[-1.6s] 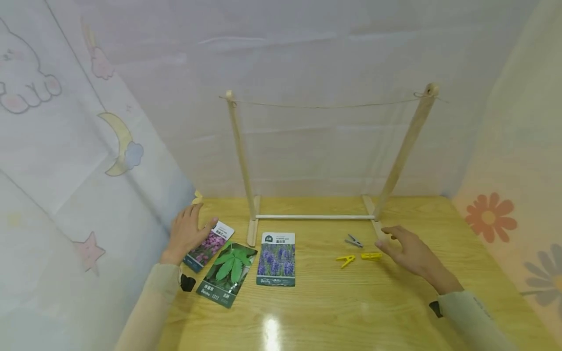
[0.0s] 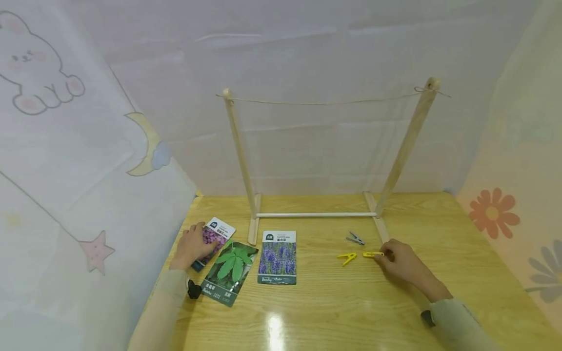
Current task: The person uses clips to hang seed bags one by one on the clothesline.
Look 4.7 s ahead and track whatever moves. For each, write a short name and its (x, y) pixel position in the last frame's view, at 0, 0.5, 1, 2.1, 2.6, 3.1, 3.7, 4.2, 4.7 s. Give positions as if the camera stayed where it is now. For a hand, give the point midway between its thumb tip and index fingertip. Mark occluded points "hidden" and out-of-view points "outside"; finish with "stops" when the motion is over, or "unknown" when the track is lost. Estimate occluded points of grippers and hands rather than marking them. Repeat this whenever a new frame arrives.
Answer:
pink flower seed packet: (210, 243) (210, 243) (210, 242) (205, 244) (199, 236) (202, 233) (209, 223) (214, 221) (220, 220)
yellow clothespin: (373, 254) (374, 257) (375, 257) (374, 255) (374, 252) (375, 246) (370, 237) (367, 230) (357, 224)
left hand: (214, 233) (215, 232) (210, 230) (201, 230) (195, 223) (196, 218) (199, 211) (203, 208) (210, 208)
right hand: (384, 259) (386, 260) (385, 259) (386, 261) (386, 256) (383, 249) (380, 236) (373, 230) (363, 223)

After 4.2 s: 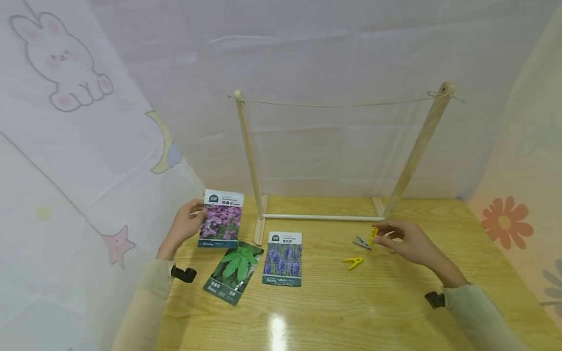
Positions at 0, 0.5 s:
yellow clothespin: (374, 234) (364, 227)
right hand: (380, 235) (370, 227)

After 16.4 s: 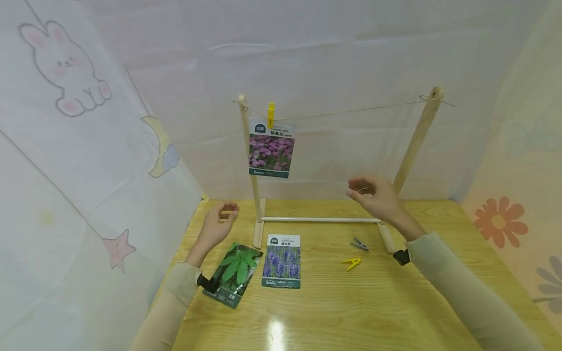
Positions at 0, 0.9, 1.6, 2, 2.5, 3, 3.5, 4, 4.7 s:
left hand: (243, 210) (240, 225) (239, 235) (239, 241) (239, 248) stops
right hand: (353, 189) (359, 204) (356, 217) (357, 221) (358, 227) (357, 229) (356, 233) (356, 240) (357, 240)

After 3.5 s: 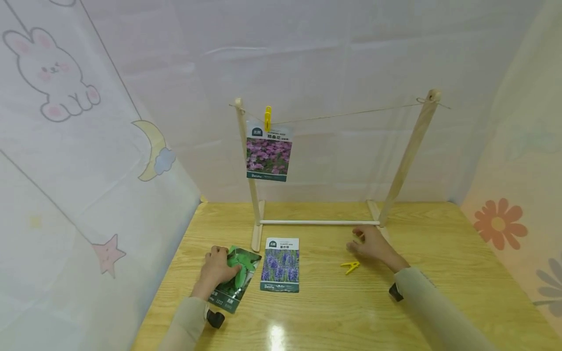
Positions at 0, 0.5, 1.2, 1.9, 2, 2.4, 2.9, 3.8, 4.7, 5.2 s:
green leaf seed packet: (234, 278) (233, 279) (232, 280) (233, 280) (233, 280) (226, 291) (229, 281) (230, 273) (236, 263) (243, 256)
gray clothespin: (358, 245) (357, 242) (357, 242) (358, 240) (359, 239) (361, 243) (360, 235) (358, 233) (360, 226) (361, 219)
left hand: (238, 260) (238, 259) (235, 258) (231, 260) (231, 259) (224, 271) (224, 262) (224, 254) (229, 244) (235, 240)
right hand: (356, 239) (356, 246) (357, 246) (357, 243) (358, 244) (362, 242) (362, 230) (362, 228) (365, 220) (366, 214)

